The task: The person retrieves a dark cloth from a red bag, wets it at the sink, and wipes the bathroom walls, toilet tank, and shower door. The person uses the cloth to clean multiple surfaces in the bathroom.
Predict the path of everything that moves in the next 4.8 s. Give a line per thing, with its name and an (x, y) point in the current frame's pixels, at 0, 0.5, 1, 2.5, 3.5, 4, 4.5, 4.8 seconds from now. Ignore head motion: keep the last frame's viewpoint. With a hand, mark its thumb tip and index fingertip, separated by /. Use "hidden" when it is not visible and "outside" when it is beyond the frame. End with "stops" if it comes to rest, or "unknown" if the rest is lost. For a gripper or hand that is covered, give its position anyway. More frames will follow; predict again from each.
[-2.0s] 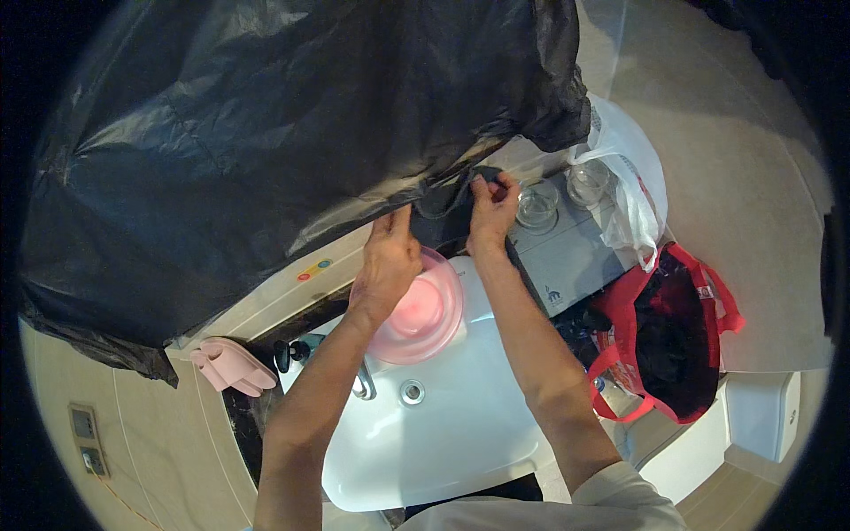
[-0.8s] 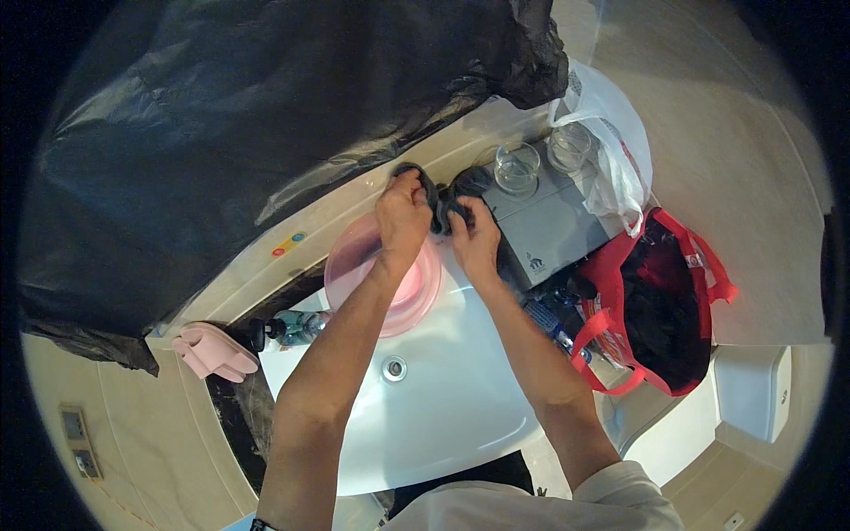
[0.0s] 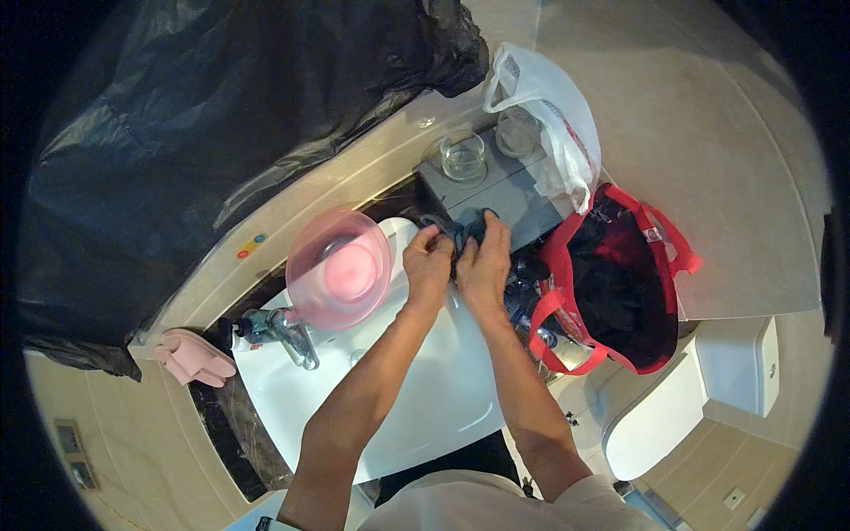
dark grey cloth: (462, 234) (459, 197) (449, 261) (516, 375) (504, 318) (525, 357) (518, 343) (513, 347)
dark teal pump bottle: hidden hidden hidden hidden hidden (506, 269) (494, 281) (483, 315)
left hand: (448, 238)/(446, 227) (434, 191)/(427, 185) (439, 267)/(438, 257) (509, 375)/(500, 375) (495, 318)/(487, 309) (508, 269)/(493, 255) (486, 275)/(481, 272) (455, 312)/(452, 308)
right hand: (472, 240)/(490, 209) (456, 206)/(479, 175) (457, 281)/(460, 250) (521, 348)/(513, 344) (515, 313)/(500, 302) (547, 338)/(536, 324) (541, 340)/(532, 332) (533, 350)/(525, 332)

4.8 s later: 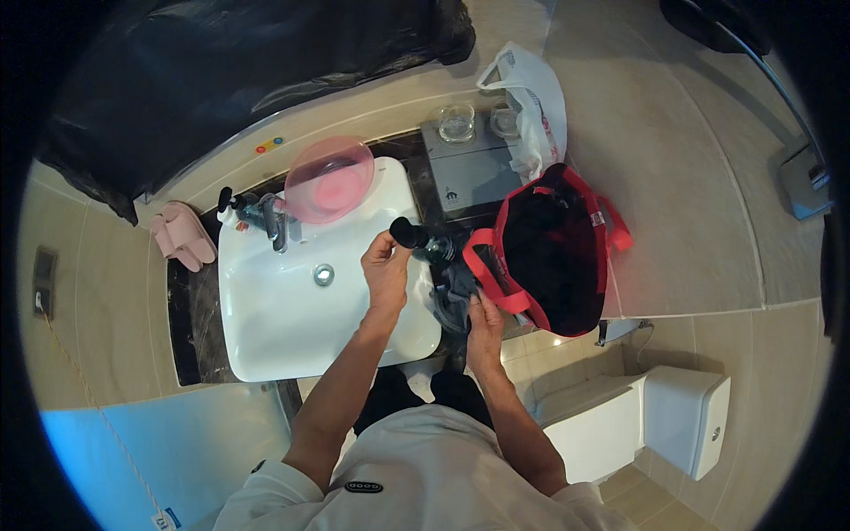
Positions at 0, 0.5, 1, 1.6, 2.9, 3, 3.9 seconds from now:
dark grey cloth: (454, 292) (458, 283) (426, 267) (421, 267) (419, 265) (413, 263) (371, 264)
dark teal pump bottle: (433, 247) (406, 283) (395, 297) (404, 303) (404, 322) (401, 323) (369, 323)
left hand: (410, 235)/(409, 232) (388, 260)/(390, 253) (397, 266)/(400, 260) (404, 264)/(412, 255) (395, 295)/(398, 283) (391, 296)/(394, 285) (358, 291)/(366, 283)
right hand: (471, 299)/(470, 285) (480, 275)/(478, 266) (413, 287)/(417, 272) (425, 258)/(423, 245) (434, 247)/(419, 237) (430, 244)/(415, 237) (391, 252)/(378, 239)

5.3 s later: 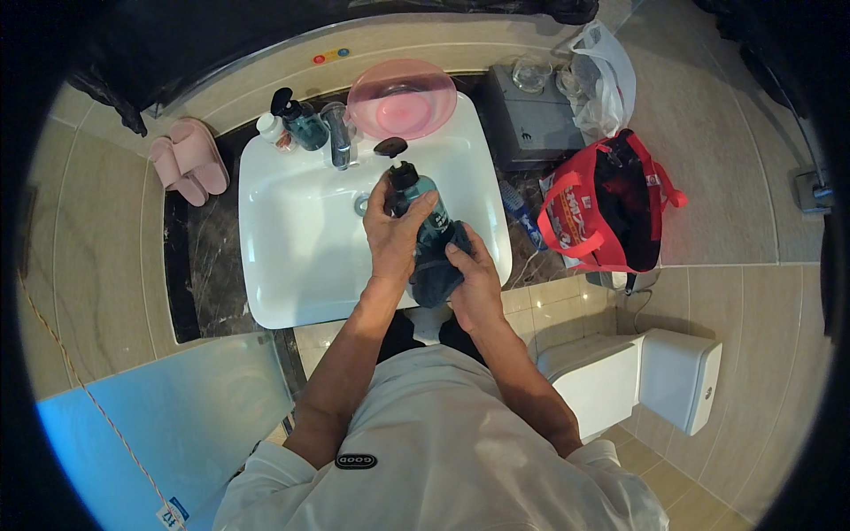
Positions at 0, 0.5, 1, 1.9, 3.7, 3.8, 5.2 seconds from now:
dark grey cloth: (438, 272) (450, 225) (434, 198) (386, 233) (323, 228) (324, 228) (347, 255)
dark teal pump bottle: (422, 212) (411, 213) (413, 216) (354, 251) (250, 151) stops
left hand: (432, 195)/(404, 177) (431, 191)/(408, 187) (426, 221)/(429, 206) (371, 244)/(359, 207) (274, 160)/(254, 135) (273, 160)/(254, 135) (346, 240)/(352, 229)
right hand: (451, 244)/(454, 222) (445, 258)/(458, 216) (437, 221)/(428, 186) (389, 228)/(378, 209) (332, 212)/(325, 198) (333, 213)/(326, 199) (345, 240)/(335, 223)

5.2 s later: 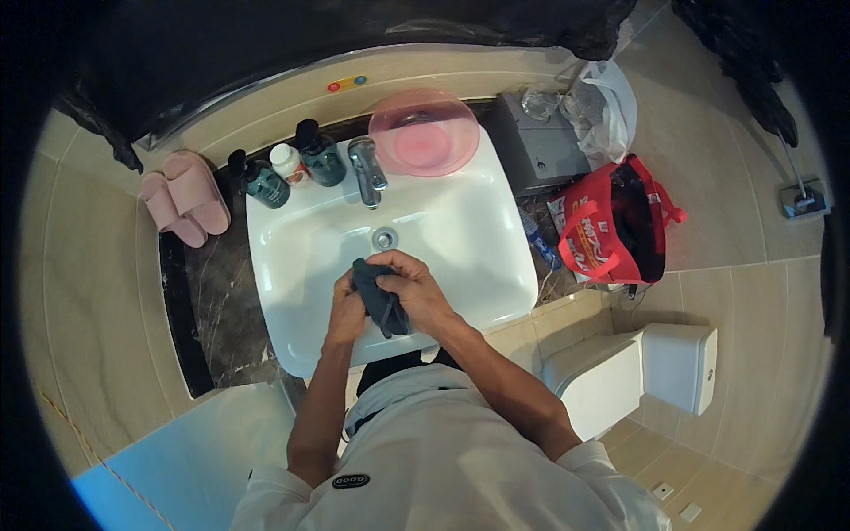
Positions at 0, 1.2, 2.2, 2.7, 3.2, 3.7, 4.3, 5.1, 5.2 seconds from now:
dark grey cloth: (381, 296) (502, 285) (521, 290) (520, 284) (550, 294) (522, 237) (528, 280) (502, 239) (505, 234)
left hand: (375, 280)/(379, 268) (501, 272)/(496, 262) (537, 313)/(531, 303) (532, 295)/(529, 285) (537, 283)/(540, 274) (536, 255)/(538, 243) (538, 284)/(538, 266) (522, 279)/(523, 261) (525, 278)/(525, 258)
right hand: (382, 282)/(369, 265) (514, 272)/(516, 256) (519, 294)/(518, 282) (510, 272)/(506, 269) (561, 292)/(572, 276) (516, 261)/(528, 242) (510, 285)/(517, 270) (499, 263)/(500, 239) (498, 261)/(503, 240)

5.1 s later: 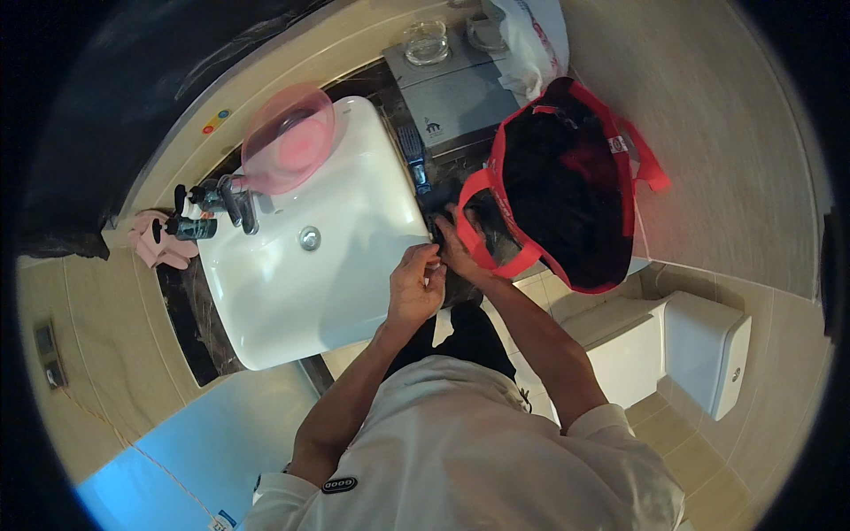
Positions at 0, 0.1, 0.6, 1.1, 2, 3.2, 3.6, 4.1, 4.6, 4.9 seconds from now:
dark grey cloth: (441, 212) (441, 207) (460, 242) (468, 265) (482, 264) (525, 271) (491, 291) (525, 282) (543, 290) (558, 287)
red tote bag: (562, 189) (562, 189) (562, 189) (562, 189) (562, 189) (533, 174) (520, 180) (514, 182) (541, 195) (546, 176)
left hand: (440, 268)/(439, 247) (446, 266)/(443, 243) (450, 280)/(453, 259) (446, 274)/(451, 260) (451, 278)/(453, 261) (522, 247)/(522, 239) (465, 246)/(477, 232) (485, 249)/(482, 246) (504, 241)/(489, 208) (574, 254)/(560, 215)
right hand: (442, 241)/(437, 214) (437, 239)/(436, 215) (470, 263)/(470, 238) (483, 284)/(483, 261) (486, 276)/(495, 261) (539, 259)/(557, 228) (509, 280)/(529, 242) (541, 266)/(555, 223) (560, 273)/(576, 230) (565, 258)/(597, 206)

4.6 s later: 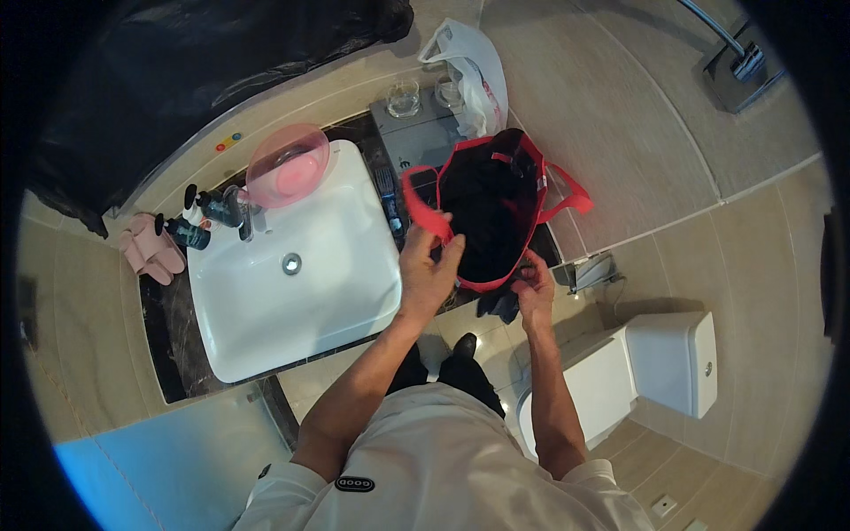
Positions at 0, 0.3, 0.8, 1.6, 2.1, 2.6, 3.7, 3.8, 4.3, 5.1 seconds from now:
dark grey cloth: (499, 304) (510, 293) (505, 290) (499, 297) (479, 300) (475, 234) (479, 194) (484, 194) (492, 253) (523, 300)
red tote bag: (487, 212) (489, 196) (489, 194) (483, 198) (443, 228) (433, 242) stops
left hand: (458, 243)/(444, 217) (516, 247)/(501, 217) (525, 210)/(516, 203) (498, 224)/(504, 235) (444, 230)/(452, 231) (366, 304)/(342, 286) (503, 291)/(491, 265) (505, 281)/(486, 252) (504, 289)/(494, 261) (517, 308)/(515, 309)
right hand: (513, 286)/(523, 248) (514, 266)/(536, 221) (504, 273)/(506, 237) (481, 261)/(491, 234) (471, 270)/(472, 240) (467, 242)/(470, 219) (464, 213)/(461, 193) (468, 214)/(466, 194) (492, 278)/(486, 263) (540, 279)/(536, 273)

